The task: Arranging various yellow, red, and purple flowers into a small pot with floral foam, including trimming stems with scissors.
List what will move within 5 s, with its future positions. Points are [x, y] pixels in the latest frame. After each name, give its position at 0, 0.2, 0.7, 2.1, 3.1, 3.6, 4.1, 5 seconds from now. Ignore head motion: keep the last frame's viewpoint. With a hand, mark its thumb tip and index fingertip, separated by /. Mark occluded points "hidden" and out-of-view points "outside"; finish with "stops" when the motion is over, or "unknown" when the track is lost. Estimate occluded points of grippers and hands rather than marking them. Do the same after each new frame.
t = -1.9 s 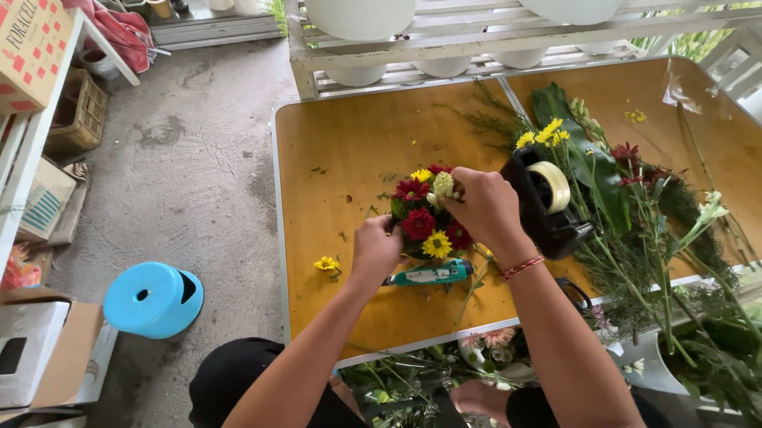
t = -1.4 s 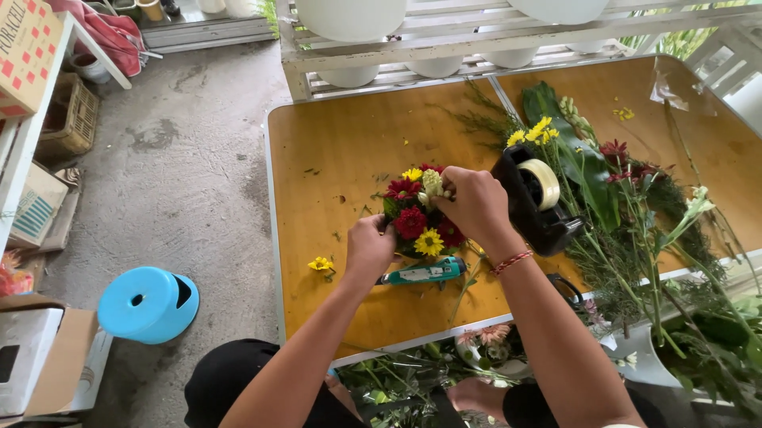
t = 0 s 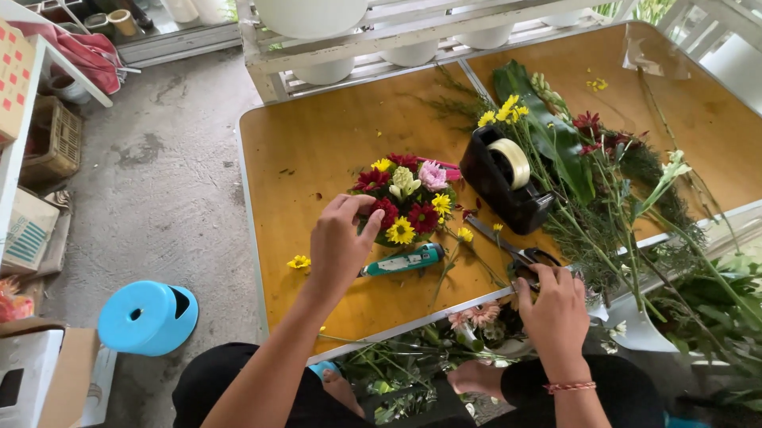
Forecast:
black-handled scissors: [514, 252] [514, 252] [514, 252] [514, 252] [514, 252] [501, 244] [497, 244] [521, 249]
small yellow flower on thin stem: [466, 235] [466, 235] [464, 233] [502, 190] [455, 271] [390, 244] [396, 243] [399, 241]
left hand: [379, 210]/[372, 202] [367, 203]/[360, 195] [348, 232]/[351, 230] [326, 213]/[345, 205] [428, 291]/[431, 273] [396, 263]/[397, 261] [401, 266]/[401, 266] [400, 268]/[401, 267]
right hand: [520, 282]/[535, 268] [521, 279]/[537, 272] [440, 287]/[455, 296] [466, 225]/[458, 228] [453, 302]/[451, 290] [505, 259]/[518, 246] [495, 257]/[503, 254] [538, 266]/[550, 251]

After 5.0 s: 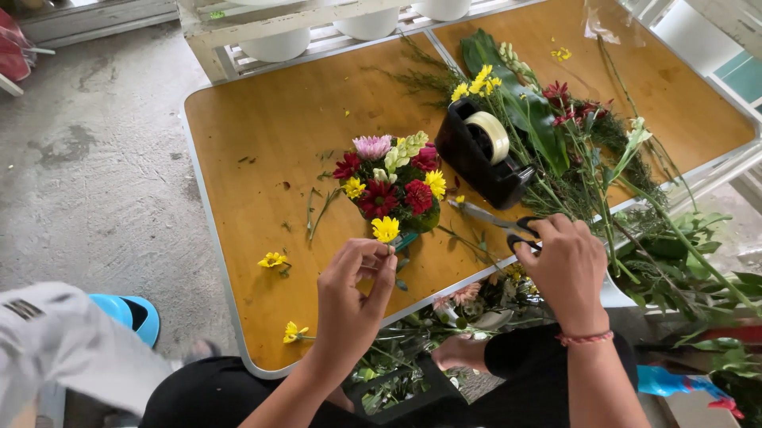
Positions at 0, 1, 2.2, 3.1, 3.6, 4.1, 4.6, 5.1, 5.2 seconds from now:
black-handled scissors: [506, 226] [566, 141] [592, 154] [528, 207] [580, 185] [489, 229] [483, 226] stops
small yellow flower on thin stem: [385, 229] [396, 223] [411, 231] [289, 205] [302, 209] stops
branching yellow chrysanthemum stem: [498, 111] [498, 111] [550, 106] [492, 139] [520, 125] [522, 136] [522, 121] [629, 220] [595, 238]
large yellow daisy bloom: hidden hidden hidden hidden hidden hidden hidden [757, 102] [696, 122]
left hand: [392, 260]/[393, 259] [393, 256]/[392, 256] [410, 265]/[410, 262] [298, 225]/[295, 225] [297, 229]/[292, 224] [297, 220]/[294, 212] [310, 221]/[307, 209] [389, 267]/[396, 264] [404, 276]/[413, 271]
right hand: [525, 242]/[535, 226] [563, 161]/[601, 158] [591, 179]/[594, 188] [522, 235]/[540, 231] [548, 210]/[562, 208] [492, 251]/[518, 226] [535, 147]/[549, 134] [624, 235]/[598, 243] [587, 255]/[557, 264]

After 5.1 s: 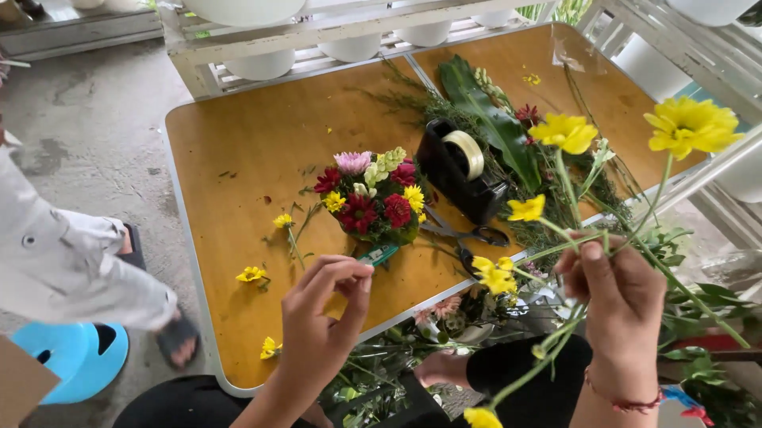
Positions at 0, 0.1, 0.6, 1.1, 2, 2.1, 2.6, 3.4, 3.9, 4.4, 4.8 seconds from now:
branching yellow chrysanthemum stem: [589, 232] [560, 249] [420, 293] [426, 297] [423, 314] [425, 314] [474, 300] [581, 284] [590, 172] [491, 164] [440, 180]
medium yellow flower with stem: hidden hidden hidden hidden hidden hidden [419, 319] [404, 339] [384, 327] [368, 295] [361, 284]
large yellow daisy bloom: [691, 126] [641, 143] [372, 211] [365, 223] [319, 295] [321, 325] hidden hidden hidden outside [395, 407]
left hand: [367, 279]/[374, 276] [382, 288]/[390, 283] [411, 319]/[404, 299] [403, 316]/[404, 316] [410, 337]/[416, 325] [409, 340]/[418, 329] [453, 403]/[460, 391] [453, 408]/[468, 404] [457, 389]/[448, 377] [426, 338]/[433, 331] [416, 322]/[424, 311]
right hand: [586, 246]/[563, 254] [554, 266]/[527, 275] [418, 298]/[414, 321] [439, 294]/[429, 305] [425, 337]/[421, 295] [434, 332]/[430, 291] [487, 334]/[485, 283] [616, 302]/[605, 293] [605, 171]/[605, 171] [461, 176]/[476, 135] [435, 309]/[413, 297]

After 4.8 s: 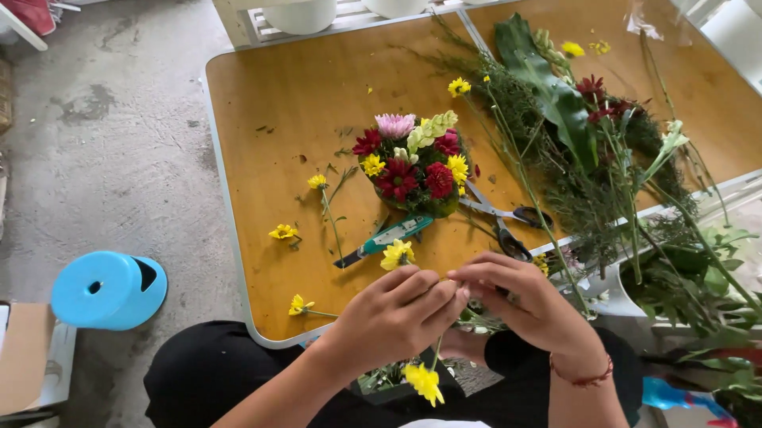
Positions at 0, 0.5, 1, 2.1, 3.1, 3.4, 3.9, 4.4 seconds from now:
teal utility knife: [389, 237] [389, 237] [389, 237] [471, 290] [439, 282] [418, 268] [404, 225] [404, 225]
medium yellow flower with stem: [398, 254] [297, 200] [298, 208] stops
large yellow daisy bloom: [423, 382] [473, 213] [417, 225] [315, 213] [365, 257] [386, 275] [431, 265] [474, 259]
left hand: [453, 299]/[464, 289] [332, 244]/[348, 232] [416, 268]/[421, 257] [366, 238]/[367, 228] [422, 275]/[422, 271] [401, 266]/[402, 250] [392, 255]/[406, 250] [403, 252]/[414, 225]
right hand: [474, 289]/[451, 273] [498, 267]/[492, 252] [431, 287]/[420, 275] [475, 289]/[469, 265] [450, 293]/[430, 278] [408, 275]/[412, 246] [407, 264]/[409, 249] [441, 242]/[448, 236]

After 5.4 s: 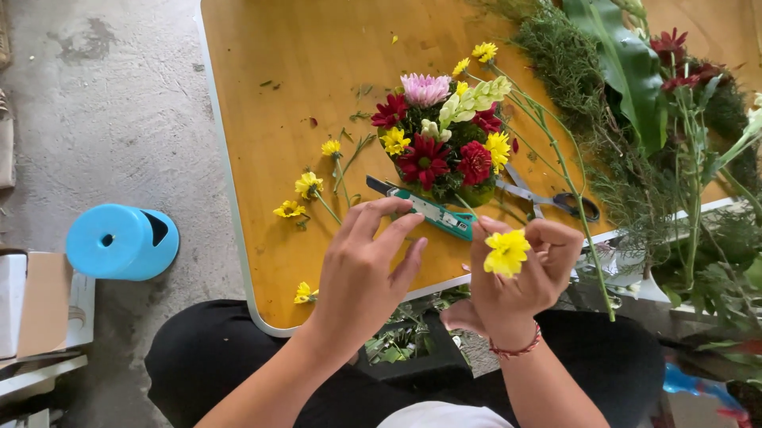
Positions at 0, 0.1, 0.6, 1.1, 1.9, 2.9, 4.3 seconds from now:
large yellow daisy bloom: [506, 252] [489, 229] [469, 211] [465, 199] [459, 195] [455, 181] [450, 174]
left hand: [421, 238]/[424, 219] [422, 239]/[425, 220] [426, 241]/[429, 222] [425, 241]/[425, 220] [428, 245]/[429, 222] [416, 194]/[400, 151] [416, 191]/[400, 152]
right hand: [480, 216]/[490, 211] [472, 206]/[474, 200] [462, 186]/[464, 194] [459, 179]/[467, 204] [468, 202]/[468, 213] [455, 177]/[460, 192] [451, 175]/[457, 181]

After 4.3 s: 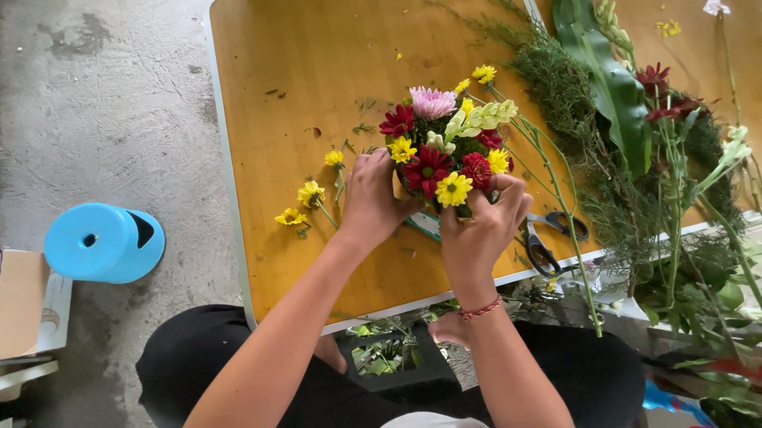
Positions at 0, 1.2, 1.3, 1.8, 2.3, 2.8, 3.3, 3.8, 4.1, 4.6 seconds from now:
large yellow daisy bloom: [454, 189] [452, 199] [452, 199] [450, 197] [456, 199] [447, 197] [454, 197] [479, 190] [501, 182] [501, 174]
left hand: [418, 204]/[404, 166] [424, 205]/[403, 173] [421, 206]/[397, 166] [409, 192]/[389, 165] [415, 195]/[401, 157] [416, 200]/[396, 165] [416, 198]/[398, 160] [417, 187]/[420, 143] [432, 182]/[434, 143] [431, 165]/[432, 136]
right hand: [454, 190]/[460, 196] [465, 217]/[480, 203] [484, 224]/[504, 203] [466, 220]/[474, 189] [411, 200]/[456, 157] [423, 195]/[465, 155] [405, 192]/[456, 149] [437, 189]/[461, 161] [446, 186]/[471, 162] [452, 178]/[467, 178]

